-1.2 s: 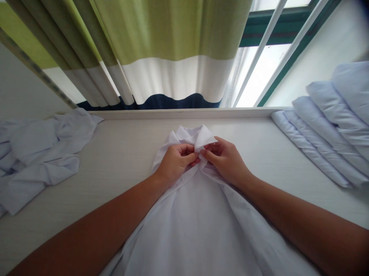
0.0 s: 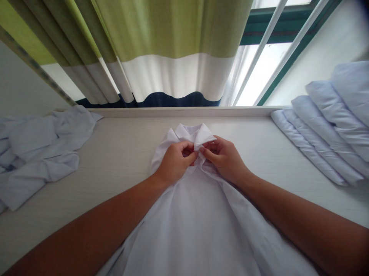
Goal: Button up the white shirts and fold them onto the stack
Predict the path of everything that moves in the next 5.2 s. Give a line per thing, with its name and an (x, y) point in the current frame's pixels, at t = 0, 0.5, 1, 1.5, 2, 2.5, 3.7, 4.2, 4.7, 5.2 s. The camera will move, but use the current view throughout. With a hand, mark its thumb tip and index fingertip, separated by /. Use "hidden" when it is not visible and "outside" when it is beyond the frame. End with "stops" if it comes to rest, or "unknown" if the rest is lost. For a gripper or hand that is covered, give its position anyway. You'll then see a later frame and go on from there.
white button-up shirt: (198, 209) (198, 209) (198, 208) (199, 208) (195, 207) (192, 219) (184, 253) outside (196, 229) (195, 214)
left hand: (203, 153)/(200, 155) (203, 150)/(201, 150) (201, 147)/(199, 148) (203, 151)/(199, 149) (204, 153)/(196, 151) (201, 147)/(194, 152) (150, 190)/(144, 184) (175, 124)/(171, 138) (193, 168)/(188, 168) (196, 166)/(190, 170)
right hand: (199, 149)/(201, 148) (200, 147)/(201, 147) (201, 145)/(201, 145) (202, 147)/(201, 146) (199, 147)/(200, 148) (196, 150)/(198, 151) (211, 175)/(210, 182) (220, 168)/(212, 164) (199, 171)/(197, 169) (198, 174)/(200, 175)

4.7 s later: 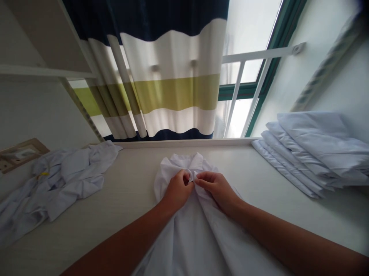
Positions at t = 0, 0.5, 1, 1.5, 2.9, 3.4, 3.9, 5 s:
white button-up shirt: (196, 228) (194, 215) (198, 219) (198, 218) (199, 221) (199, 221) (198, 221) (198, 218)
left hand: (192, 182)/(189, 182) (194, 179)/(190, 184) (198, 183)/(195, 186) (198, 184)/(195, 187) (200, 183)/(198, 188) (199, 184)/(198, 190) (198, 186)/(193, 189) (197, 184)/(193, 188)
right hand: (195, 180)/(194, 181) (196, 185)/(198, 187) (198, 185)/(200, 186) (200, 184)/(197, 186) (198, 187)/(197, 189) (198, 188)/(197, 189) (196, 187)/(195, 188) (196, 185)/(197, 183)

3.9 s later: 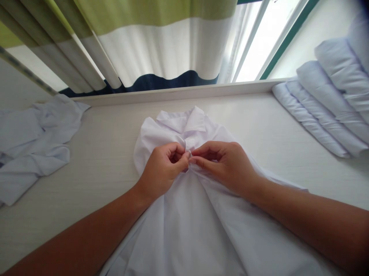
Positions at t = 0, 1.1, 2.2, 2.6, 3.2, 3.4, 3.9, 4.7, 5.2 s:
white button-up shirt: (195, 204) (195, 204) (196, 205) (196, 206) (200, 234) (193, 245) outside outside (204, 248)
left hand: (194, 157)/(188, 161) (194, 154)/(187, 160) (195, 153)/(188, 159) (196, 154)/(188, 158) (192, 164)/(185, 172) (162, 197)/(157, 185) (115, 250)/(108, 233) (149, 172)/(149, 163) (194, 177)/(191, 170)
right hand: (191, 159)/(190, 159) (192, 158)/(193, 153) (193, 153)/(194, 153) (194, 155)/(195, 154) (194, 152)/(196, 158) (191, 154)/(195, 158) (235, 216)/(238, 211) unknown

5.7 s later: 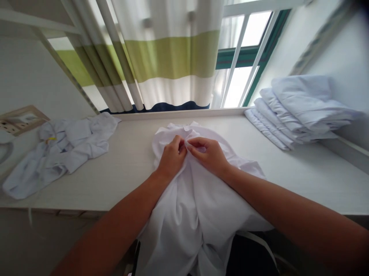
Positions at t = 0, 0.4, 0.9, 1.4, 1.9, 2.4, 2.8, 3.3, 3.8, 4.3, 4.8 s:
left hand: (187, 146)/(186, 147) (190, 147)/(186, 144) (194, 148)/(186, 146) (193, 147)/(188, 147) (191, 146)/(187, 147) (192, 146)/(187, 146) (192, 147)/(188, 147) (191, 145)/(188, 145) (189, 143)/(186, 144) (191, 146)/(189, 146) (192, 146)/(192, 147)
right hand: (189, 147)/(186, 145) (191, 147)/(186, 145) (193, 148)/(191, 150) (196, 147)/(191, 150) (199, 145)/(191, 147) (195, 146)/(191, 147) (194, 148)/(191, 148) (194, 146)/(192, 146) (194, 146)/(190, 145) stops

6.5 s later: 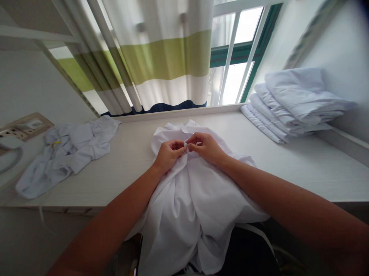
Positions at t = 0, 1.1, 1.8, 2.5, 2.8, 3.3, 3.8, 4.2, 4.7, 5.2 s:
white button-up shirt: (192, 189) (192, 189) (191, 191) (192, 189) (192, 189) (192, 188) (187, 188) (183, 193) (186, 188) (186, 196)
left hand: (189, 148)/(186, 146) (189, 149)/(187, 147) (189, 149)/(186, 149) (189, 148)/(187, 149) (188, 148)/(185, 148) (184, 143)/(180, 143) (167, 161)/(161, 163) (145, 162)/(142, 164) (157, 159)/(158, 166) (158, 136)/(163, 151)
right hand: (188, 145)/(187, 144) (188, 145)/(189, 146) (187, 147)/(188, 147) (186, 149)/(188, 147) (188, 148)/(188, 147) (188, 139)/(189, 141) (194, 162)/(199, 164) (202, 167)/(209, 171) (191, 169)/(195, 173) (190, 148)/(188, 150)

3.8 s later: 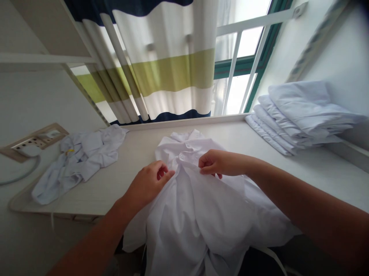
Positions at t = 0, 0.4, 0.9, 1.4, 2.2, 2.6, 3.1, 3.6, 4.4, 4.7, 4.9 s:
white button-up shirt: (193, 201) (189, 205) (192, 202) (193, 211) (200, 205) (200, 204) (199, 206) (198, 207) (196, 209) stops
left hand: (173, 172)/(168, 174) (153, 173)/(149, 175) (164, 171)/(165, 177) (167, 150)/(171, 165) (189, 177)/(192, 182) (193, 177)/(187, 186) (193, 180)/(189, 186) (193, 180)/(186, 190) (191, 183)/(186, 192) (192, 184)/(187, 193) (191, 182)/(189, 188)
right hand: (200, 175)/(205, 177) (208, 181)/(215, 184) (198, 183)/(201, 186) (196, 163)/(195, 164) (196, 181)/(195, 178) (199, 181)/(196, 178) (198, 182)/(194, 179) (201, 185)/(193, 180) (198, 183)/(193, 179) (196, 184)/(192, 181) (195, 185)/(192, 181)

